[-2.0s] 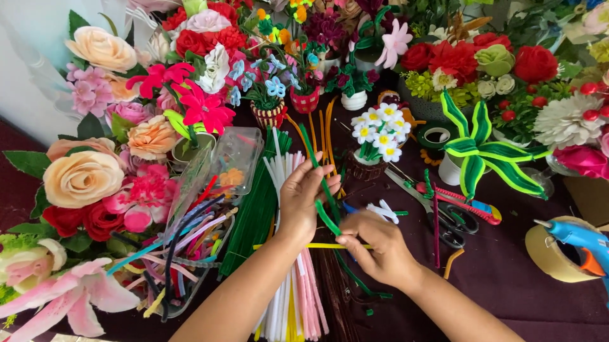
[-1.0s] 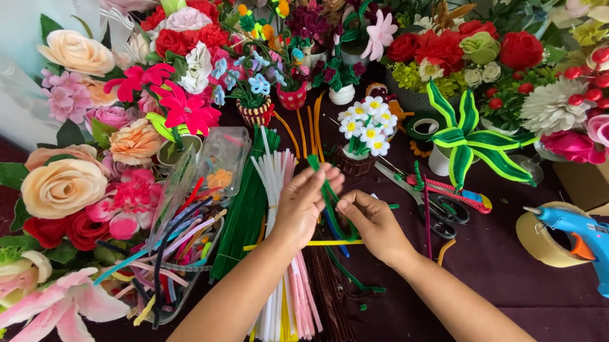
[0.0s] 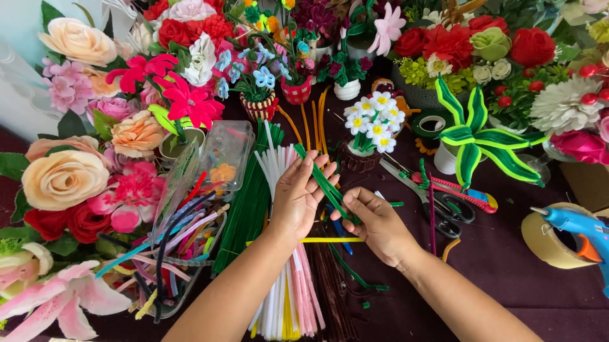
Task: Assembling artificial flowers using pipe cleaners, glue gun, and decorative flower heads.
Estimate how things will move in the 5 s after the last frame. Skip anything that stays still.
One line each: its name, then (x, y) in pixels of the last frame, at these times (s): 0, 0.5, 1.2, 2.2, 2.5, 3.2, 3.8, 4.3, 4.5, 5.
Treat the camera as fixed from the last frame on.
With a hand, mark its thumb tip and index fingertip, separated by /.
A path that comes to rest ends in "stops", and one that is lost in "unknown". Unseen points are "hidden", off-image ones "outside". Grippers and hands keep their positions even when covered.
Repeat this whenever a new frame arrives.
green pipe cleaner: (327, 187) (327, 188) (321, 180) (326, 170) (316, 162) (295, 152) (280, 153) (286, 153) (289, 152) (302, 157)
blue-handled cutting pliers: (341, 230) (341, 230) (341, 230) (341, 230) (341, 230) (341, 230) (355, 181) (338, 200) (334, 204) (336, 210)
left hand: (310, 161)/(316, 150) (311, 161)/(316, 151) (309, 159)/(312, 148) (331, 170)/(330, 157) (324, 165)/(324, 155) (298, 153)/(298, 144) (281, 150)/(282, 149) (285, 149)/(286, 147) (290, 147)/(292, 145) (310, 156)/(309, 152)
right hand: (345, 197)/(346, 207) (343, 202)/(330, 203) (344, 200)/(331, 206) (348, 196)/(337, 214) (347, 198)/(334, 209) (333, 229)/(347, 212) (368, 188)/(358, 193) (344, 216)/(340, 183) (340, 221)/(339, 195) (340, 225)/(336, 188)

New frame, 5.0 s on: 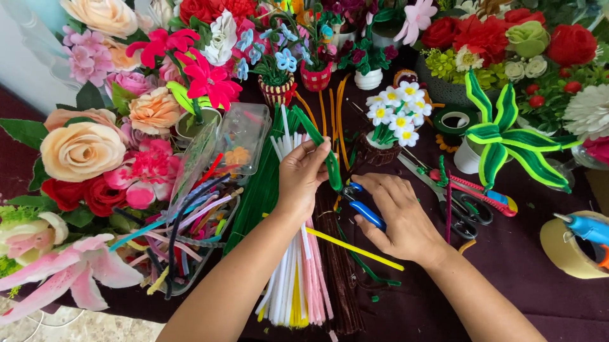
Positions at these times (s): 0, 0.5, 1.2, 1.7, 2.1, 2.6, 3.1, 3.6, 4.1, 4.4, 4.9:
green pipe cleaner: (321, 145) (323, 148) (327, 147) (312, 137) (336, 149) (358, 135) (337, 164) (329, 160) (361, 194) (363, 176) (366, 169)
blue-handled cutting pliers: (359, 201) (356, 204) (355, 207) (343, 225) stops
left hand: (329, 145)/(328, 140) (328, 147)/(328, 140) (334, 146)/(333, 139) (318, 139)/(316, 130) (345, 156)/(343, 146) (336, 157)/(330, 142) (334, 150)/(338, 140) (330, 147)/(321, 130) (370, 185)/(366, 164) (366, 175)/(364, 157) (369, 175)/(372, 165)
right hand: (357, 217)/(355, 179) (355, 220)/(351, 182) (353, 222)/(356, 202) (346, 204)/(344, 187) (362, 193)/(356, 191) (382, 183)/(378, 183) (363, 195)/(362, 195) (363, 193)/(353, 200) (368, 199)/(360, 197) (368, 196)/(364, 196) (369, 190)/(371, 189)

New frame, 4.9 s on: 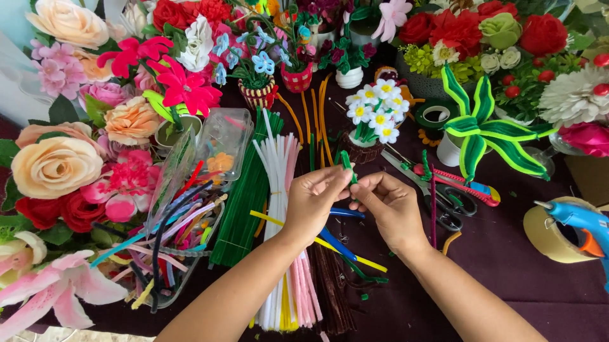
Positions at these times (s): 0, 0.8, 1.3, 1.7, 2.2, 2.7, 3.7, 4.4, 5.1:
left hand: (350, 174)/(352, 164) (339, 168)/(338, 155) (342, 169)/(341, 159) (342, 169)/(342, 162) (348, 172)/(347, 163) (352, 173)/(350, 164) (344, 170)/(344, 160) stops
right hand: (351, 189)/(353, 188) (355, 182)/(344, 192) (348, 186)/(341, 200) (348, 185)/(341, 204) (348, 185)/(344, 207) (348, 183)/(345, 208) (351, 183)/(344, 207) (350, 184)/(346, 209) (351, 186)/(345, 203)

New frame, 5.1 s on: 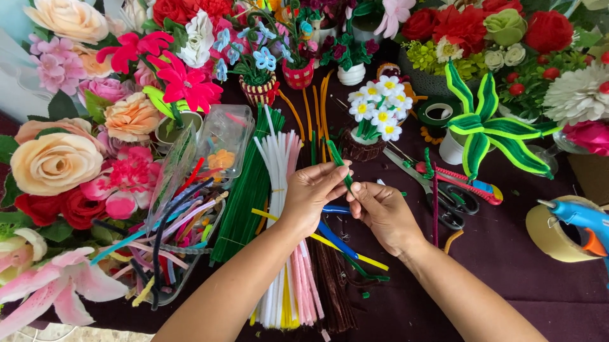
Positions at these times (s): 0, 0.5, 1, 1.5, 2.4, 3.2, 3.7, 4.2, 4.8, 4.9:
green pipe cleaner: (342, 167) (340, 168) (335, 166) (324, 158) (307, 147) (325, 158) (327, 159) (323, 153) (365, 147) (353, 157)
blue-handled cutting pliers: (331, 224) (331, 224) (331, 224) (331, 224) (355, 189) (355, 195) (355, 196) (337, 229) stops
left hand: (348, 168)/(347, 159) (347, 166)/(346, 158) (335, 157)/(335, 154) (334, 159)/(335, 152) (315, 146)/(316, 142) (335, 160)/(337, 154) (336, 159)/(337, 151) (335, 156)/(332, 143) (350, 175)/(334, 146) (343, 167)/(338, 149)
right hand: (353, 184)/(346, 201) (353, 181)/(345, 202) (346, 188)/(341, 202) (331, 234)/(343, 189) (348, 202)/(354, 177) (348, 202)/(353, 174) (348, 202)/(354, 183) (337, 200)/(341, 187) (387, 170)/(383, 174) (377, 177)/(375, 178)

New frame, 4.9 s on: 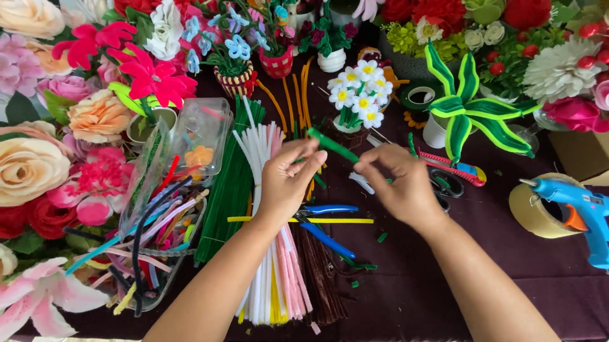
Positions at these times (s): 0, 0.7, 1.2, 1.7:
green pipe cleaner: (333, 146) (319, 157) (314, 160) (322, 163)
left hand: (324, 157)/(318, 138) (316, 152)/(318, 146) (300, 145)/(306, 137) (302, 148)/(308, 142)
right hand: (358, 165)/(357, 166) (343, 175)/(341, 181) (331, 185)/(330, 185) (346, 169)/(337, 149)

